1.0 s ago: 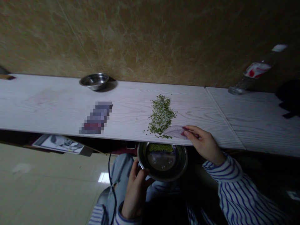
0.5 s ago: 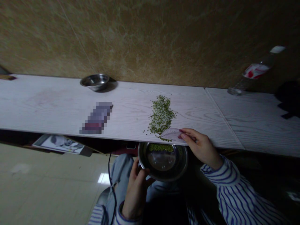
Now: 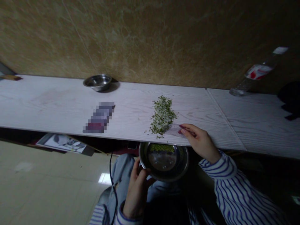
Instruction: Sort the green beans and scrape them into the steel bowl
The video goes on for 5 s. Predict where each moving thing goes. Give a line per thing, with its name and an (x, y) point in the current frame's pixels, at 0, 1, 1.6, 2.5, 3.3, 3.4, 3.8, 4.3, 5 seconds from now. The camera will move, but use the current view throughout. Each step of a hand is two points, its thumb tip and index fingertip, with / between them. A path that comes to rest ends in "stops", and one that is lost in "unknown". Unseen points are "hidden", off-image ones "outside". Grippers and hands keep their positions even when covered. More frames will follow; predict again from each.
large steel bowl: (164, 161) (162, 160) (162, 160) (161, 159) (158, 158) stops
clear plastic protractor scraper: (173, 130) (171, 132) (166, 135) (163, 139) (168, 124) (169, 125) (166, 128) (171, 126) (175, 130)
left hand: (149, 166)/(145, 154) (147, 167)/(143, 155) (147, 166)/(143, 154) (146, 166)/(142, 155) (142, 163)/(140, 153) stops
right hand: (181, 130)/(178, 127) (178, 131)/(174, 128) (175, 134)/(171, 131) (173, 138)/(169, 135) (175, 125)/(172, 122) (175, 126)/(173, 122) (174, 129)/(171, 126) (179, 127)/(176, 124) (182, 131)/(179, 128)

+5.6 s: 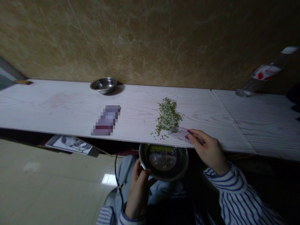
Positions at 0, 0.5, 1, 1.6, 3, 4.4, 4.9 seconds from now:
large steel bowl: (164, 161) (163, 161) (163, 160) (162, 160) (157, 159) (165, 172) (165, 173)
clear plastic protractor scraper: (181, 134) (172, 134) (170, 133) (167, 132) (161, 132) (190, 132) (195, 133)
left hand: (149, 166)/(146, 155) (148, 166)/(145, 156) (148, 166)/(145, 156) (147, 167)/(144, 155) (142, 166)/(138, 154) (148, 178)/(146, 168) (150, 180)/(145, 163)
right hand: (189, 134)/(186, 131) (181, 135)/(178, 131) (179, 133)/(175, 129) (175, 134)/(171, 130) (169, 131)/(165, 128) (197, 134)/(195, 130) (205, 136)/(201, 131)

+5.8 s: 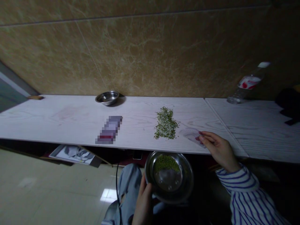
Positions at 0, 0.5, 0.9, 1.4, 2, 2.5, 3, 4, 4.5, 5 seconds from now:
large steel bowl: (169, 176) (166, 173) (162, 173) (163, 171) (164, 171) (164, 171) (165, 171) (158, 170) stops
clear plastic protractor scraper: (193, 135) (176, 136) (160, 135) (164, 128) (169, 127) (165, 128) (165, 135) (160, 132) (159, 134) (159, 136)
left hand: (153, 180)/(148, 168) (150, 173)/(145, 166) (147, 173)/(142, 166) (148, 171)/(143, 164) (150, 172)/(144, 164) (151, 174)/(144, 164) (151, 174)/(145, 163) (146, 173)/(140, 162) stops
right hand: (198, 137)/(198, 134) (180, 139)/(179, 136) (166, 137)/(163, 135) (171, 130)/(169, 129) (177, 129)/(175, 127) (172, 130)/(169, 129) (174, 137)/(171, 136) (167, 133)/(165, 133) (167, 135)/(165, 135) (167, 136)/(165, 138)

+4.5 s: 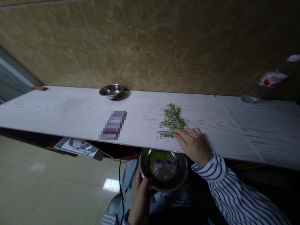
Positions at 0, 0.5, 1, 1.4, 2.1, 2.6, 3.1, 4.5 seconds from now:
large steel bowl: (164, 169) (164, 169) (164, 168) (162, 167) (163, 167) (163, 167) (158, 165) (161, 171)
clear plastic protractor scraper: (167, 133) (167, 135) (169, 136) (171, 138) (169, 142) (168, 140) (162, 141) (157, 139)
right hand: (176, 134)/(173, 134) (176, 135)/(173, 137) (178, 137)/(175, 138) (180, 140)/(177, 140) (178, 144)/(175, 144) (177, 143)/(174, 142) (171, 142)/(168, 143) (165, 142)/(161, 141)

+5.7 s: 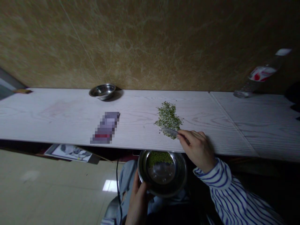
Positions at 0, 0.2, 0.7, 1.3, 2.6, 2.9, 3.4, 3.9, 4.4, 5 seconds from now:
large steel bowl: (162, 172) (162, 172) (163, 172) (163, 171) (165, 172) (164, 172) (164, 172) (161, 170) (156, 168) (155, 167)
clear plastic protractor scraper: (171, 133) (172, 134) (171, 138) (176, 143) (179, 143) (179, 141) (176, 141) (171, 139) (163, 137) (163, 139)
left hand: (148, 177)/(141, 163) (149, 178)/(142, 162) (149, 179)/(142, 163) (150, 178)/(143, 162) (151, 177)/(143, 164) (151, 178)/(144, 162) (150, 178)/(143, 162) (148, 178)/(140, 161) (143, 176)/(135, 161) (142, 173)/(136, 159)
right hand: (180, 135)/(176, 134) (182, 137)/(178, 136) (181, 141)/(177, 140) (186, 146)/(183, 145) (191, 147)/(187, 146) (191, 145)/(187, 144) (188, 146)/(184, 145) (181, 143)/(177, 142) (171, 138)/(168, 138) (172, 142)/(169, 141)

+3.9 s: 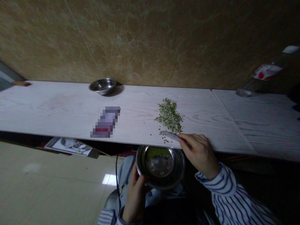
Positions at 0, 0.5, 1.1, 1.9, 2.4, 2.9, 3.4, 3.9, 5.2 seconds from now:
large steel bowl: (160, 166) (156, 163) (155, 162) (159, 170) (163, 169) (169, 172) (165, 169) stops
clear plastic protractor scraper: (171, 136) (163, 133) (163, 135) (158, 143) (193, 134) (172, 134) (169, 126) (175, 116) (174, 132)
left hand: (147, 172)/(139, 157) (142, 170)/(135, 156) (142, 168)/(136, 154) (144, 178)/(139, 161) (149, 176)/(142, 161) (151, 171)/(146, 160) (149, 168)/(144, 158) (149, 169)/(143, 159) (148, 173)/(141, 159)
right hand: (181, 139)/(177, 138) (172, 135)/(168, 135) (172, 138)/(169, 137) (168, 145)/(165, 144) (202, 138)/(200, 135) (184, 137)/(180, 136) (178, 129)/(174, 129) (183, 119)/(179, 118) (184, 136)/(181, 134)

